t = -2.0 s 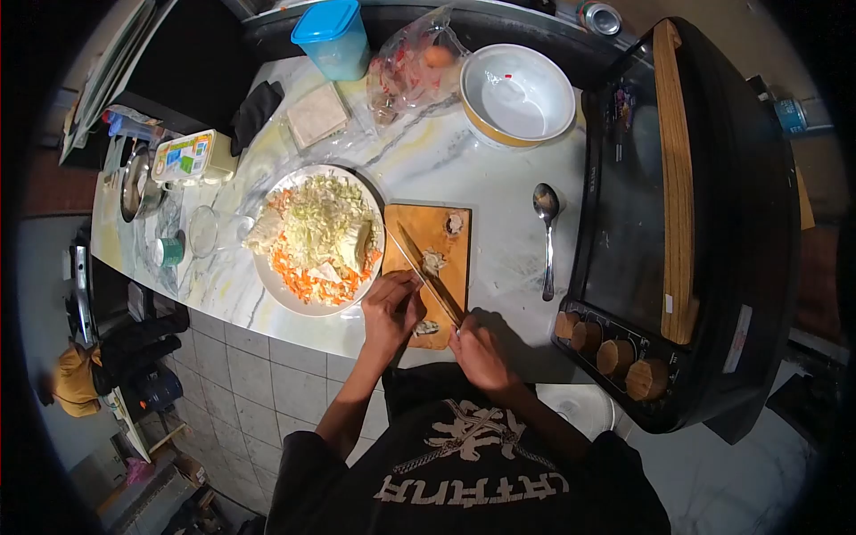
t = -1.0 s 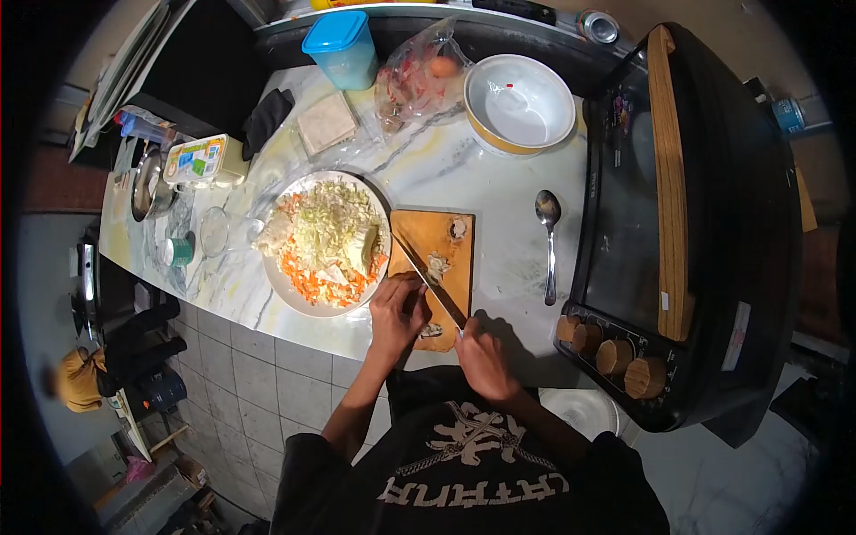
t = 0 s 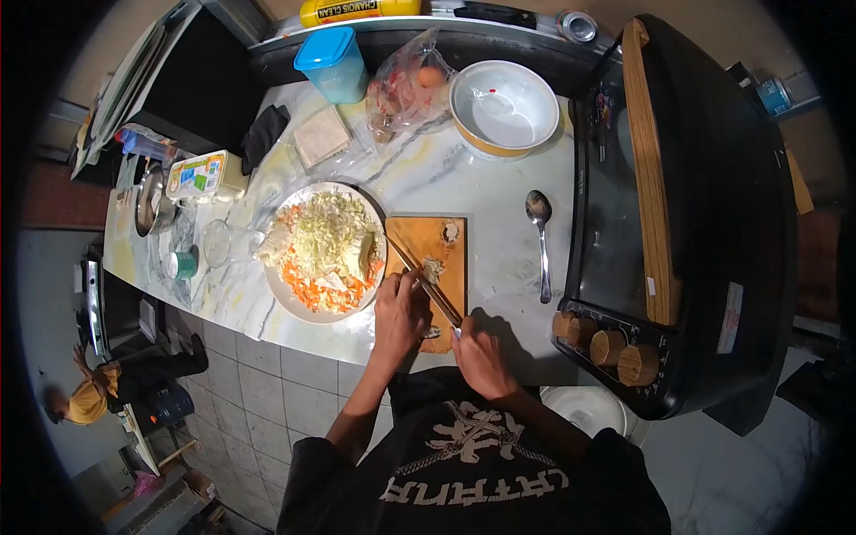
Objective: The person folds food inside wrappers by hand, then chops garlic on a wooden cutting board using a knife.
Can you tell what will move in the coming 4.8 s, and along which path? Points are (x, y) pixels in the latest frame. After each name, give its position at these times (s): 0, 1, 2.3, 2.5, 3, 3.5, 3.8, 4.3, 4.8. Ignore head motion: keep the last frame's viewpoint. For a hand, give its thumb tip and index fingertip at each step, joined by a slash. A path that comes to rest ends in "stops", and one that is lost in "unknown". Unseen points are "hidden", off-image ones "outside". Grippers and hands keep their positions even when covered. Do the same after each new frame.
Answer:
left hand: (420, 306)/(420, 274) (417, 295)/(416, 288) stops

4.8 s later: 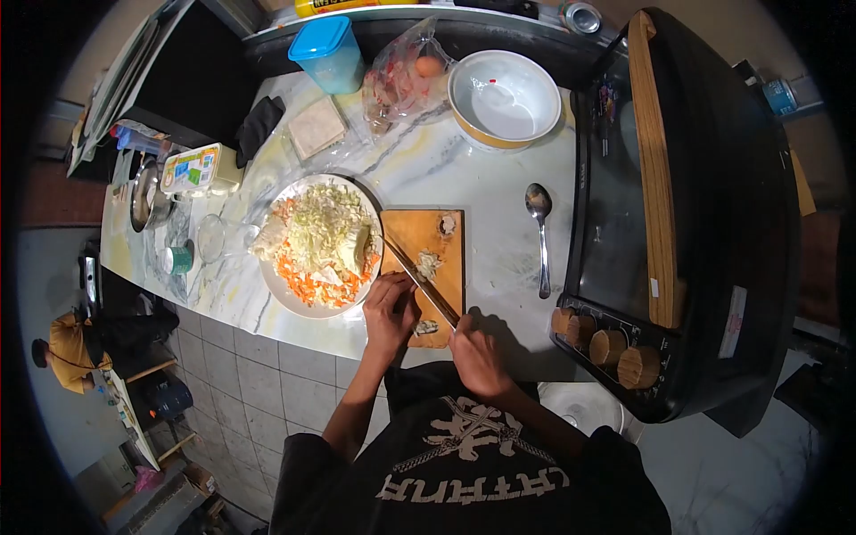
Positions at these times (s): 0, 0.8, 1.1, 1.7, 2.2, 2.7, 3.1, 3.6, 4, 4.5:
right hand: (461, 339)/(466, 335) (457, 334)/(464, 328) (453, 333)/(464, 327) (450, 333)/(462, 328) (448, 332)/(460, 330) (445, 331)/(458, 326) stops

